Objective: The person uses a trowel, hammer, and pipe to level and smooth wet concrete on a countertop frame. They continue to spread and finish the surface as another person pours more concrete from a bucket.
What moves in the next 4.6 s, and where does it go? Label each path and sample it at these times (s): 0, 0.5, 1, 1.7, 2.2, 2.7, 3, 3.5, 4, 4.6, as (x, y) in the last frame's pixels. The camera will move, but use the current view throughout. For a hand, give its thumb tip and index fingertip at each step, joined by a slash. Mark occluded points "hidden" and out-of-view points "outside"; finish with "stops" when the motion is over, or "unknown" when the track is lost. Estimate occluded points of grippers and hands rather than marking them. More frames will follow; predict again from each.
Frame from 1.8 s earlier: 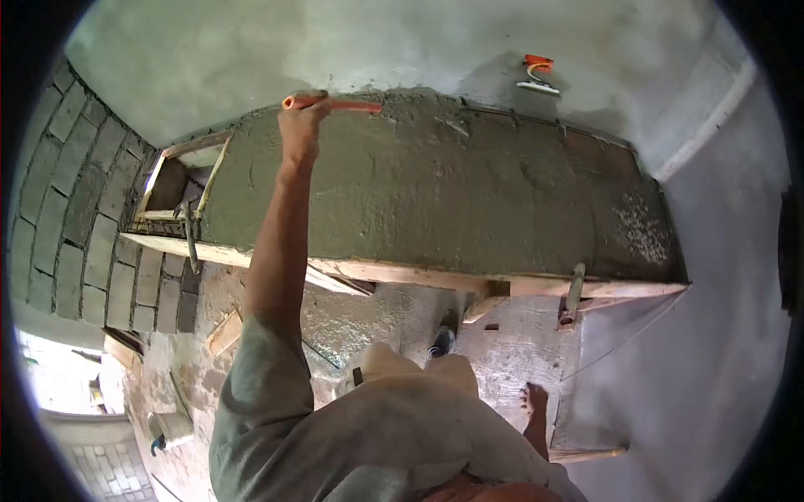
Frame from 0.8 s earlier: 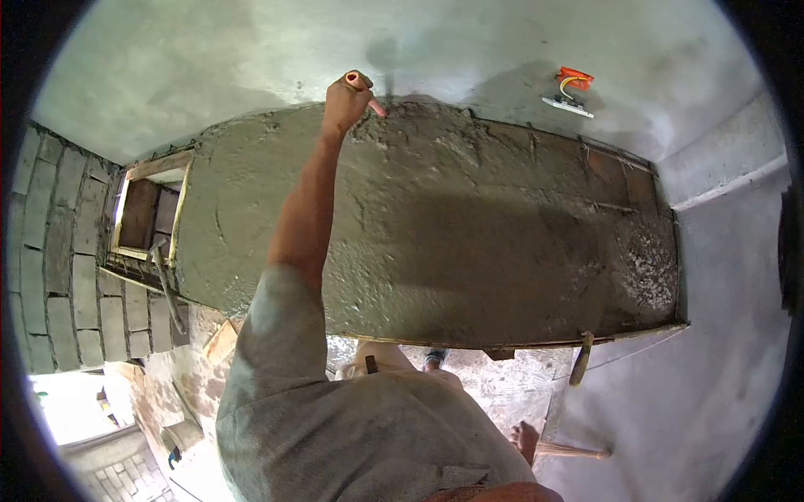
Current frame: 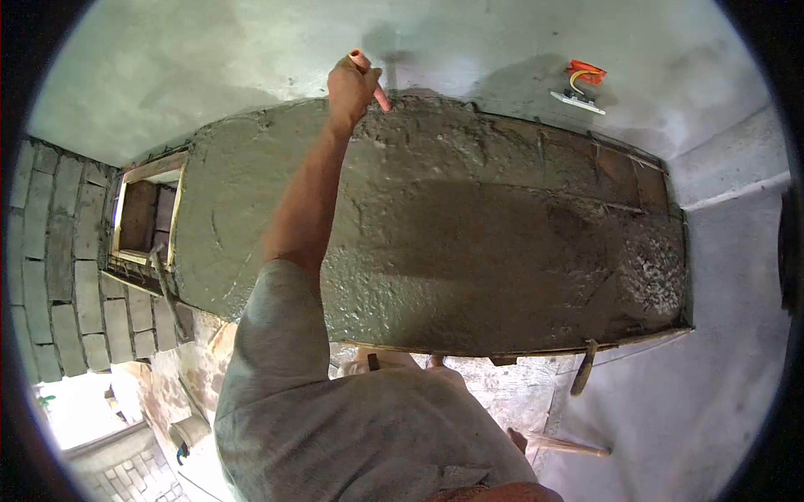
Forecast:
orange plastic pipe: (373, 82) (413, 77) (389, 79) (350, 84) (361, 83) (379, 76) (383, 79) (412, 80) (417, 74) (416, 71)
left hand: (384, 70)/(378, 70) (416, 62)/(406, 57) (387, 56)/(375, 58) (364, 72)/(359, 74) (371, 69)/(361, 69) (388, 56)/(378, 52) (394, 59)/(385, 54) (421, 70)/(415, 66) (429, 54)/(419, 51) (432, 55)/(419, 49)
right hand: (511, 423)/(508, 424) (522, 417)/(518, 419) (521, 423)/(518, 425) (533, 405)/(531, 407) (527, 415)/(524, 416) (519, 427)/(517, 428) (522, 430)/(520, 430) (531, 424)/(529, 425) (528, 427)/(526, 428) (543, 411)/(541, 411)

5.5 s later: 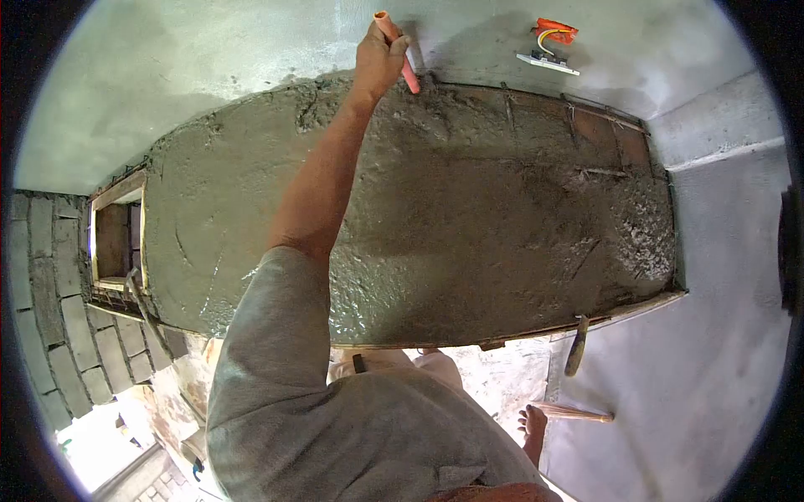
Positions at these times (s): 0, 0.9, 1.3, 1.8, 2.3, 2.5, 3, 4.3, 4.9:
orange plastic pipe: (400, 53) (407, 51) (405, 56) (332, 47) (378, 55) (359, 41) (307, 57) (275, 94) (207, 135)
left hand: (404, 34)/(394, 30) (419, 41)/(412, 31) (412, 61)/(408, 58) (346, 50)/(341, 45) (382, 57)/(378, 52) (370, 49)/(367, 40) (318, 55)/(313, 52) (279, 84)/(274, 87) (212, 126)/(206, 128)
right hand: (528, 403)/(525, 404) (534, 396)/(532, 397) (575, 380)/(573, 379) (568, 378)/(566, 378) (596, 365)/(594, 363) (600, 356)/(600, 351) (591, 352)/(589, 351) (597, 310)/(606, 298) (574, 267)/(578, 251)

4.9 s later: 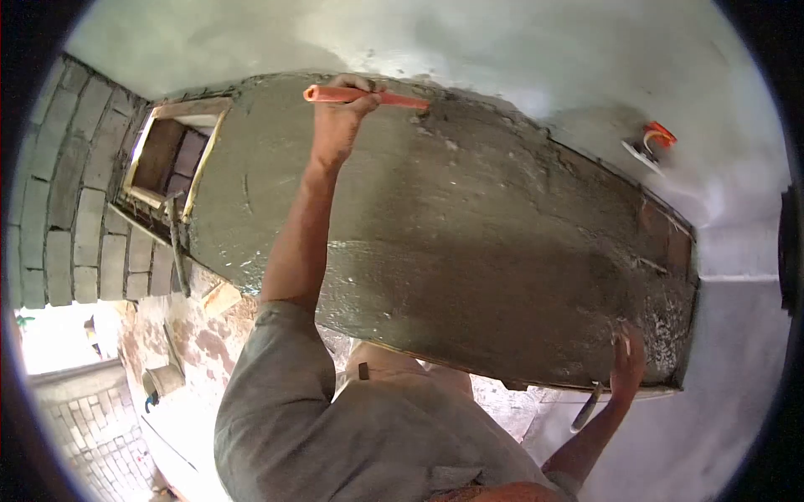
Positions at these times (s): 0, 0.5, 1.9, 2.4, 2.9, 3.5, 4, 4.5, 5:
orange plastic pipe: (367, 98) (171, 249) (179, 299) (179, 310) (175, 269) (278, 80) (434, 71) (436, 67) (441, 65)
pointed trowel: (598, 387) hidden (516, 140) (438, 139) (444, 118) (457, 117) (539, 153) (578, 217) (611, 343)
left hand: (376, 92)/(368, 90) (174, 246)/(169, 233) (175, 259)/(161, 248) (173, 273)/(165, 267) (169, 234)/(163, 227) (281, 64)/(284, 53) (431, 61)/(428, 55) (435, 58)/(430, 55) (447, 55)/(439, 53)
right hand: (619, 335)/(624, 324) (440, 211)/(451, 192) (539, 181)/(546, 162) (470, 179)/(473, 163) (466, 146)/(473, 147) (481, 149)/(489, 149) (560, 194)/(564, 169) (585, 251)/(598, 231) (590, 373)/(594, 371)

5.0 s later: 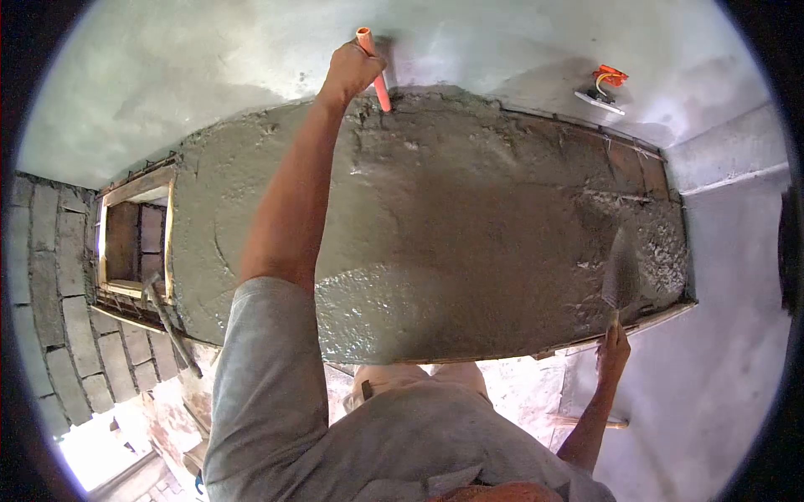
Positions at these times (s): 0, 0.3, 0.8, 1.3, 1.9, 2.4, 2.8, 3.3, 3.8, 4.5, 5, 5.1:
orange plastic pipe: (376, 70) (378, 75) (384, 70) (390, 64) (382, 62) (457, 109) (457, 109) (457, 109) (457, 109) (431, 81) (341, 81) (357, 83)
pointed trowel: (618, 291) (615, 243) (622, 289) (616, 292) stops
claw hammer: (168, 325) (168, 325) (168, 325) (168, 325) (168, 325) (168, 325) (166, 323) (152, 305) (647, 247) (660, 303) (618, 265) (608, 252)
left hand: (381, 59)/(371, 59) (384, 63)/(378, 65) (392, 56)/(387, 58) (390, 70)/(384, 66) (393, 71)/(382, 63) (355, 102)/(331, 85) (176, 332)/(164, 341) (175, 326)/(187, 337) (513, 171)/(503, 167) (456, 70)/(457, 58) (327, 63)/(317, 62) (346, 65)/(336, 63)
right hand: (607, 325)/(610, 321) (615, 287)/(617, 282) (618, 308)/(614, 313) (634, 322)/(636, 314) (639, 329)/(643, 322) (631, 261)/(637, 246) (517, 210)/(517, 194) (436, 258)/(440, 229) (645, 229)/(640, 228) (653, 297)/(654, 290) (597, 277)/(605, 265) (591, 260)/(598, 247)

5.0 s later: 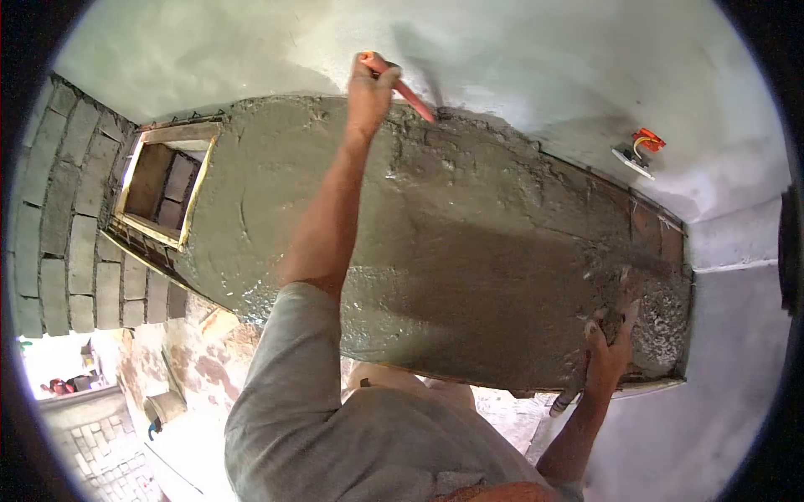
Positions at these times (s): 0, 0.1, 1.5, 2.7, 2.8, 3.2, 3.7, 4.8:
orange plastic pipe: (401, 88) (415, 93) (391, 61) (423, 89) (429, 87) (454, 89) (459, 95) (394, 69)
claw hammer: (616, 320) (609, 304) (512, 168) (524, 149) (537, 149) (558, 98) (547, 100) (550, 131)
left hand: (393, 68)/(384, 64) (409, 74)/(401, 70) (388, 42)/(382, 40) (427, 74)/(421, 73) (435, 75)/(429, 73) (462, 75)/(456, 66) (468, 86)/(462, 79) (407, 51)/(395, 47)
right hand: (593, 326)/(603, 317) (591, 307)/(600, 298) (509, 170)/(524, 163) (523, 157)/(544, 154) (535, 158)/(555, 153) (552, 117)/(567, 116) (538, 111)/(553, 121) (544, 141)/(560, 137)

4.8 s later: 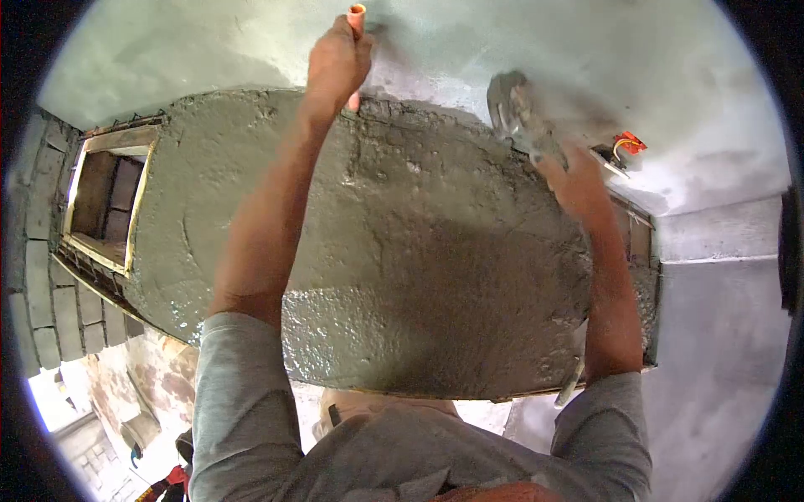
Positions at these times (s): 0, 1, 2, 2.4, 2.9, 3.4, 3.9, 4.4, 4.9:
orange plastic pipe: (356, 58) (353, 81) (335, 81) (342, 86) (368, 67) (414, 81) (431, 99) (435, 86) (410, 83)
claw hammer: (543, 141) (521, 196) (429, 142) (440, 140) (562, 214) (567, 219) (529, 72) (533, 77) (556, 151)
left hand: (375, 37)/(361, 32) (356, 59)/(344, 57) (340, 64)/(327, 65) (347, 67)/(337, 67) (387, 45)/(374, 37) (427, 67)/(418, 61) (458, 71)/(451, 58) (449, 69)/(447, 54) (423, 69)/(414, 58)
right hand: (537, 152)/(551, 145) (516, 196)/(525, 192) (425, 154)/(454, 144) (445, 152)/(470, 141) (563, 227)/(574, 221) (571, 233)/(579, 228) (531, 73)/(553, 69) (522, 88)/(550, 85) (551, 161)/(567, 149)

